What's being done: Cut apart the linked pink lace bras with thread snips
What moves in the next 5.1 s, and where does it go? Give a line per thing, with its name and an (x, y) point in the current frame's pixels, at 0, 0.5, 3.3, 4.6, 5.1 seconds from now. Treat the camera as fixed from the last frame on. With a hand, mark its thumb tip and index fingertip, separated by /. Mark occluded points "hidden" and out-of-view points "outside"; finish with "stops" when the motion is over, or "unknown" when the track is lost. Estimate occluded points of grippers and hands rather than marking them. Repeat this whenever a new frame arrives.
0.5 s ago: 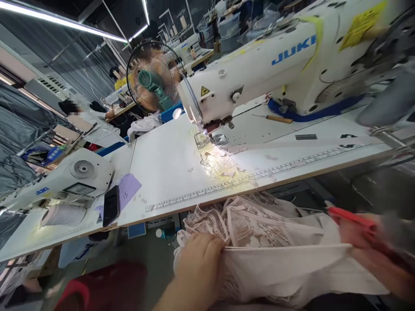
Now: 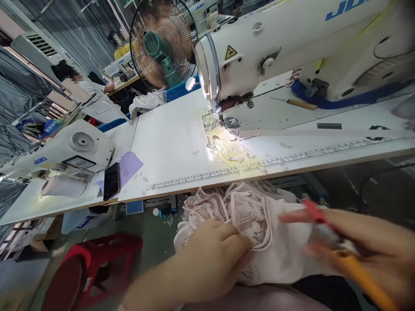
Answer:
red and orange-handled scissors: hidden (274, 246) (312, 210) (302, 232) (297, 231)
linked pink lace bras: (259, 238) (244, 243) (269, 259) (243, 245) (242, 244)
left hand: (249, 251)/(251, 253) (206, 234)/(219, 225) (279, 240)/(271, 195) (263, 224)/(253, 223) (267, 220)/(256, 223)

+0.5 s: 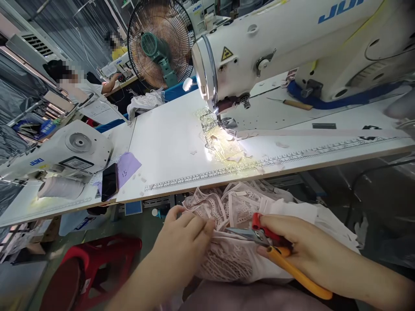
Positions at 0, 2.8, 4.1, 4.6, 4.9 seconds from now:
red and orange-handled scissors: (271, 244) (307, 208) (298, 230) (293, 229) (292, 231)
linked pink lace bras: (241, 242) (265, 258) (240, 244) stops
left hand: (203, 234)/(217, 225) (275, 238)/(267, 194) (260, 223)/(250, 222) (263, 219)/(253, 222) (261, 218)/(242, 224)
right hand: (259, 245)/(274, 250) (266, 220)/(295, 223) (300, 256)/(288, 238) (291, 249)/(298, 247) (291, 250)/(295, 247)

